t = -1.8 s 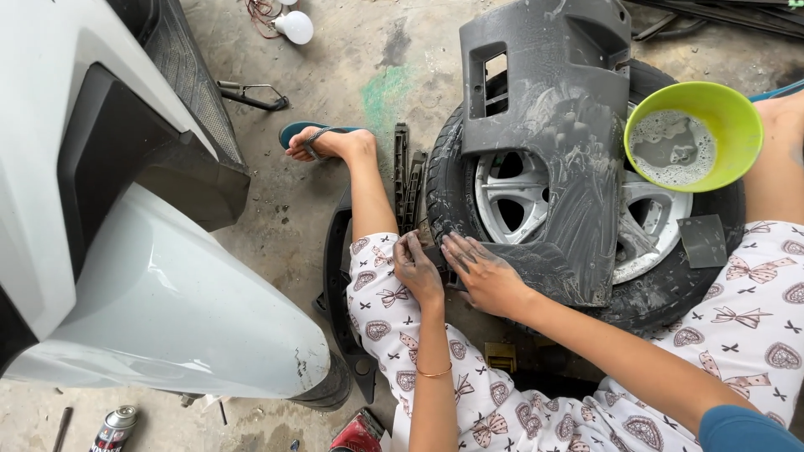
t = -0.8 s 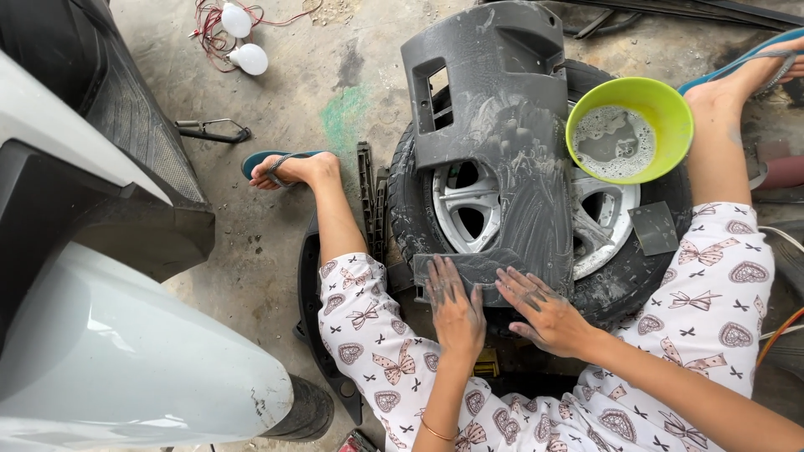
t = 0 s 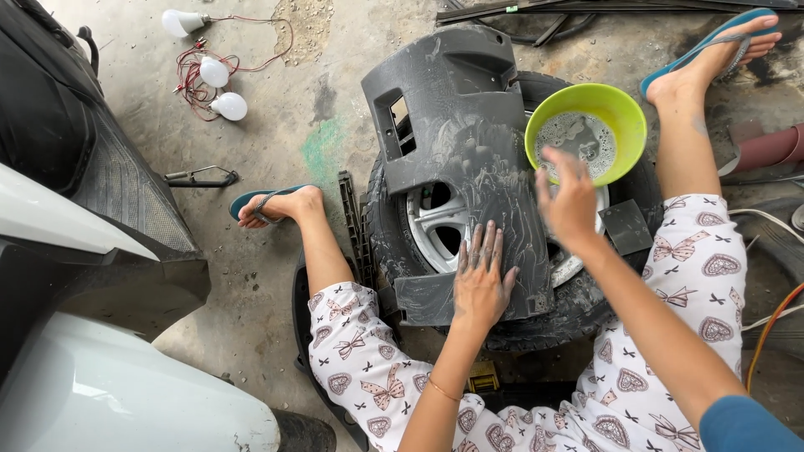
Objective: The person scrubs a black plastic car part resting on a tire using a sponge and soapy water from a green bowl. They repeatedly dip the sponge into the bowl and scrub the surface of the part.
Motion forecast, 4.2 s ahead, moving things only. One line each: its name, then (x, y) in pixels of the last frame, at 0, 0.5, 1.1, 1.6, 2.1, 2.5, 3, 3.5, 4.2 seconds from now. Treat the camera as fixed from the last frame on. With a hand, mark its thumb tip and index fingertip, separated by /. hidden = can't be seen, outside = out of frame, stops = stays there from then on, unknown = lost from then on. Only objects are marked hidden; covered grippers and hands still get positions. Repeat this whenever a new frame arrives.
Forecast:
small dark scrubbing sponge: hidden (576, 143) (611, 178) (515, 254) (507, 226) (500, 203) (514, 191) (532, 214) (528, 175)
left hand: (518, 268)/(500, 232) (539, 245)/(532, 214) (523, 220)/(503, 189) (480, 225)/(456, 222) (472, 221)/(464, 225) (472, 224)/(464, 223) (476, 221)/(454, 216) (499, 195)/(450, 195) (503, 181)/(453, 184)
right hand: (541, 168)/(543, 152) (568, 154)/(573, 138) (617, 184)/(612, 171) (527, 279)/(519, 250) (518, 256)/(502, 218) (508, 237)/(497, 197) (517, 219)/(515, 185) (535, 237)/(530, 204) (531, 194)/(528, 167)

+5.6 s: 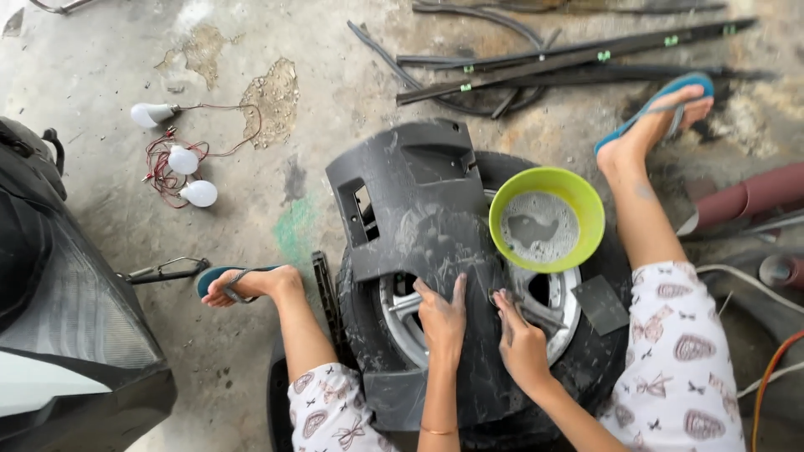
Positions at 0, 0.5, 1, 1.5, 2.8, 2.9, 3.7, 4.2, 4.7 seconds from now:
small dark scrubbing sponge: (498, 299) (501, 294) (499, 278) (505, 304) (505, 348) (511, 328) (509, 352) (507, 348) (508, 340)
right hand: (500, 324)/(497, 294) (506, 321)/(499, 288) (507, 297)/(500, 270) (512, 326)/(499, 298) (511, 372)/(508, 343) (515, 346)/(515, 322) (511, 372)/(502, 345) (514, 378)/(506, 352) (511, 369)/(501, 338)

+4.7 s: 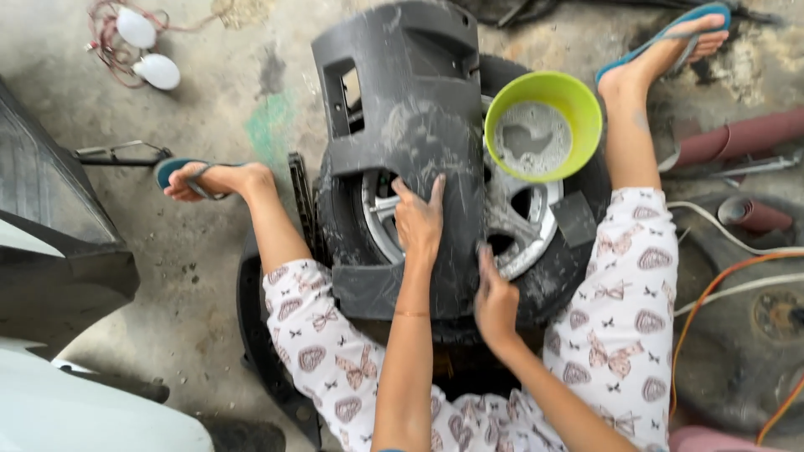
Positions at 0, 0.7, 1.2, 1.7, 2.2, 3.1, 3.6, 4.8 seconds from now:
small dark scrubbing sponge: (482, 251) (478, 251) (476, 197) (477, 186) (475, 186) (468, 207) (478, 207) (482, 255)
left hand: (442, 180)/(401, 180) (442, 184)/(400, 185) (440, 185)/(401, 187) (442, 184)/(400, 187) (441, 185)/(401, 187) (441, 184)/(401, 189) (441, 184)/(398, 182) (451, 229)/(416, 199)
right hand: (481, 277)/(476, 248) (484, 277)/(476, 246) (475, 219)/(470, 191) (476, 210)/(472, 184) (476, 208)/(469, 181) (472, 233)/(463, 206) (476, 235)/(481, 203) (481, 280)/(483, 246)

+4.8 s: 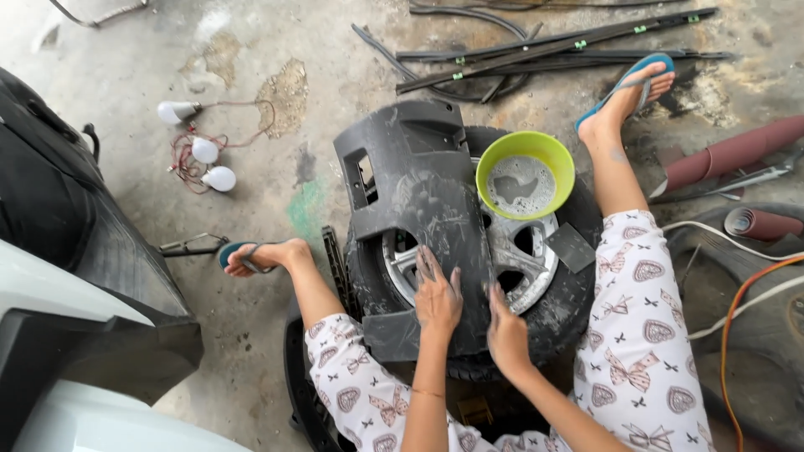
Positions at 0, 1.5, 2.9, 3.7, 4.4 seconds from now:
small dark scrubbing sponge: (490, 290) (556, 268) (498, 299) (488, 330) (493, 301)
left hand: (458, 270)/(424, 248) (491, 301)/(491, 273) (443, 265)/(429, 239) stops
right hand: (493, 313)/(489, 282) (564, 265)/(570, 263) (499, 332)/(498, 293) (489, 355)/(471, 327) (490, 294)/(500, 282)

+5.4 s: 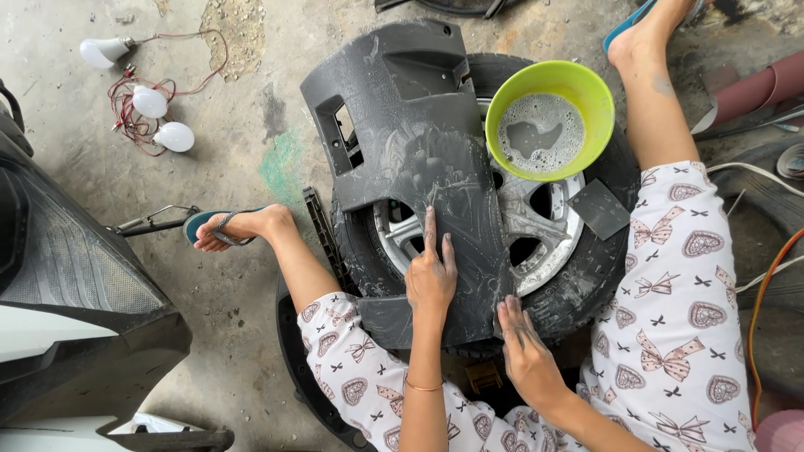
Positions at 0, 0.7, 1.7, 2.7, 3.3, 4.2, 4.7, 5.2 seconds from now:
small dark scrubbing sponge: (505, 314) (510, 287) (515, 302) (508, 274) (506, 268) (508, 290) (509, 302) (514, 259)
right hand: (510, 339)/(503, 308) (518, 302)/(511, 297) (513, 316)/(515, 301) (495, 303)/(507, 265) (515, 299)/(504, 260) (519, 316)/(502, 286) (509, 311)/(508, 300) (511, 256)/(516, 260)

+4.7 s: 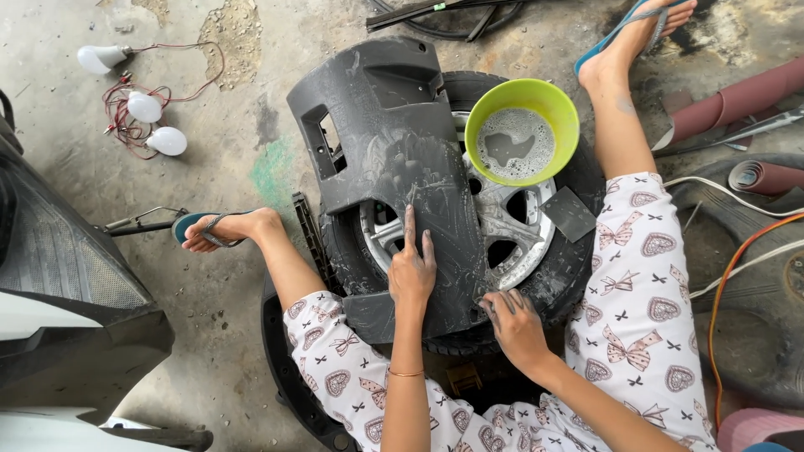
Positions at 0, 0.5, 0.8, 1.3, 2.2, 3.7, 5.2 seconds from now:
small dark scrubbing sponge: (486, 301) (491, 261) (491, 256) (530, 280) (540, 247) (479, 260) (490, 275)
left hand: (427, 236)/(406, 209) (424, 238)/(407, 208) (425, 238)/(408, 210) (473, 273)/(463, 242) (480, 286)/(473, 254) (430, 243)/(400, 221) (430, 244)/(403, 221)
right hand: (487, 310)/(485, 299) (488, 257)/(493, 261) (491, 256)/(493, 261) (522, 275)/(525, 282) (543, 258)/(538, 240) (496, 307)/(479, 273) (505, 292)/(493, 264)

